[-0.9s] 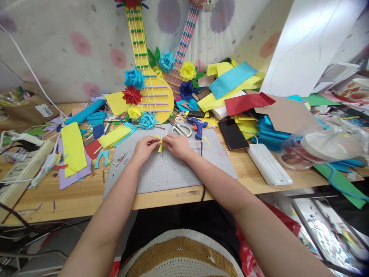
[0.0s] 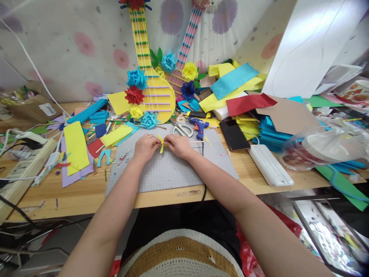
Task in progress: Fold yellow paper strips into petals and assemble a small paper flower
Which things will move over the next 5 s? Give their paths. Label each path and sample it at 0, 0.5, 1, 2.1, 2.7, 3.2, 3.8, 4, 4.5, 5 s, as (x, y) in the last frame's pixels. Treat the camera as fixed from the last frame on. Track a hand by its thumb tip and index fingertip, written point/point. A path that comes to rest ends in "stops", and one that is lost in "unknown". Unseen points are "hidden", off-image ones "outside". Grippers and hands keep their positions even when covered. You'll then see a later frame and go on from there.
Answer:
yellow paper flower: (161, 143) (161, 144) (160, 143) (162, 140) (160, 139) stops

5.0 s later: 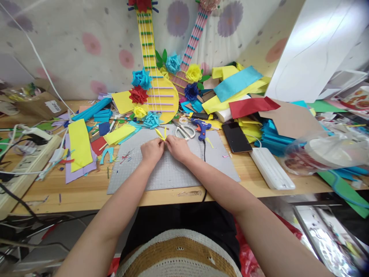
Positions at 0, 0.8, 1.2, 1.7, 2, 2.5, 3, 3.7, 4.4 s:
thin wooden stick: hidden (171, 144) hidden hidden hidden hidden hidden (187, 144) (187, 144)
left hand: (162, 142)/(161, 143) (153, 138)/(155, 138) (152, 137)/(153, 130) (160, 142)/(161, 141) (165, 146)/(167, 143) (162, 144)/(165, 141) (164, 143)/(167, 141) (163, 144)/(166, 141) (160, 141)/(161, 133)
right hand: (166, 142)/(167, 142) (173, 145)/(173, 145) (174, 137)/(174, 138) (174, 136)/(171, 134) (171, 138)/(168, 135) (174, 140)/(172, 140) stops

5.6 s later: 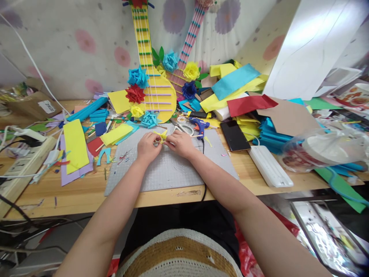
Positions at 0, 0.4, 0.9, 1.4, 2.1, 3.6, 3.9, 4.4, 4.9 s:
yellow paper flower: (163, 138) (162, 137) (163, 138) (163, 138) (163, 137) (162, 134) (160, 131) (169, 132) (168, 130)
thin wooden stick: (185, 138) (184, 139) (185, 140) (185, 138) (185, 140) (181, 147) (174, 143) (178, 144) (176, 146)
left hand: (159, 143)/(160, 141) (159, 143)/(159, 142) (159, 143)/(160, 142) (159, 144)/(160, 141) (159, 144)/(160, 145) (163, 137)/(160, 140) (161, 138)/(159, 139) (165, 139)/(164, 138) (165, 138)/(162, 136)
right hand: (164, 142)/(168, 144) (164, 143)/(167, 144) (165, 143)/(169, 145) (164, 143)/(168, 143) (165, 143)/(168, 145) (164, 141)/(167, 143) (173, 130)/(176, 126) (170, 132)/(173, 126) (169, 130)/(174, 124)

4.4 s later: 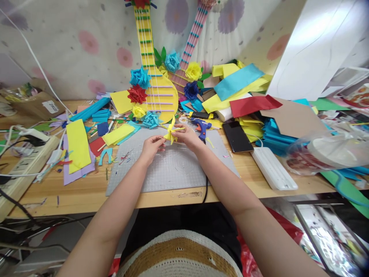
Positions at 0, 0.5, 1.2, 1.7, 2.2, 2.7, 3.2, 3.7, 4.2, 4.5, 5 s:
thin wooden stick: (179, 145) (177, 147) (178, 149) (177, 149) (177, 150) (179, 152) (182, 154) stops
left hand: (167, 139)/(165, 138) (166, 138)/(163, 137) (164, 137)/(159, 137) (165, 138)/(156, 138) (164, 135)/(156, 137) (162, 138)/(159, 136) (163, 137)/(155, 136) stops
right hand: (171, 133)/(175, 127) (170, 131)/(175, 125) (166, 141)/(172, 132) (166, 143)/(171, 131) (166, 142)/(169, 130) (168, 142)/(172, 132) (166, 142)/(170, 126) (168, 133)/(176, 126) (169, 135)/(176, 124) stops

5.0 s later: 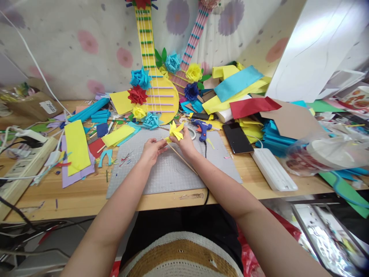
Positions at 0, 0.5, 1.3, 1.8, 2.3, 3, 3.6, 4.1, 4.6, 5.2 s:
yellow paper flower: (175, 132) (174, 131) (171, 130) (173, 133) (172, 134) (163, 133) (161, 131) (160, 131) (157, 133) (158, 134)
thin wooden stick: (182, 158) (182, 156) (183, 156) (182, 158) (177, 162) (178, 153) (177, 146) stops
left hand: (167, 140)/(156, 140) (166, 139)/(157, 139) (164, 140)/(162, 139) (164, 139)/(163, 138) (165, 140)/(160, 140) (160, 137)/(155, 139) (159, 139)/(155, 136) (158, 138)/(150, 138) (158, 137)/(147, 140) (159, 138)/(151, 137)
right hand: (169, 137)/(177, 126) (171, 139)/(176, 130) (170, 141)/(175, 127) (171, 140)/(175, 128) (172, 142)/(175, 129) (167, 148)/(171, 149) (170, 145)/(170, 149) stops

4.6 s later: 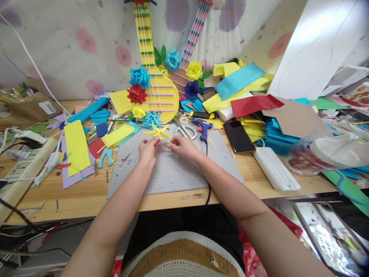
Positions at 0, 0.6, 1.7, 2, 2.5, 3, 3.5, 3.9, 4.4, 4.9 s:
left hand: (158, 137)/(147, 140) (159, 138)/(152, 137) (161, 139)/(147, 132) (162, 139)/(149, 131) (160, 141)/(154, 132) (158, 141)/(156, 135) (154, 137)/(148, 136) (158, 138)/(149, 134) (159, 140)/(151, 134) (159, 139)/(148, 135)
right hand: (168, 144)/(171, 147) (170, 143)/(172, 148) (174, 139)/(177, 142) (173, 141)/(175, 144) (173, 141)/(175, 143) (173, 139)/(175, 142) (171, 141)/(173, 143) (171, 142)/(174, 144) (173, 142)/(175, 144) (174, 139)/(175, 141)

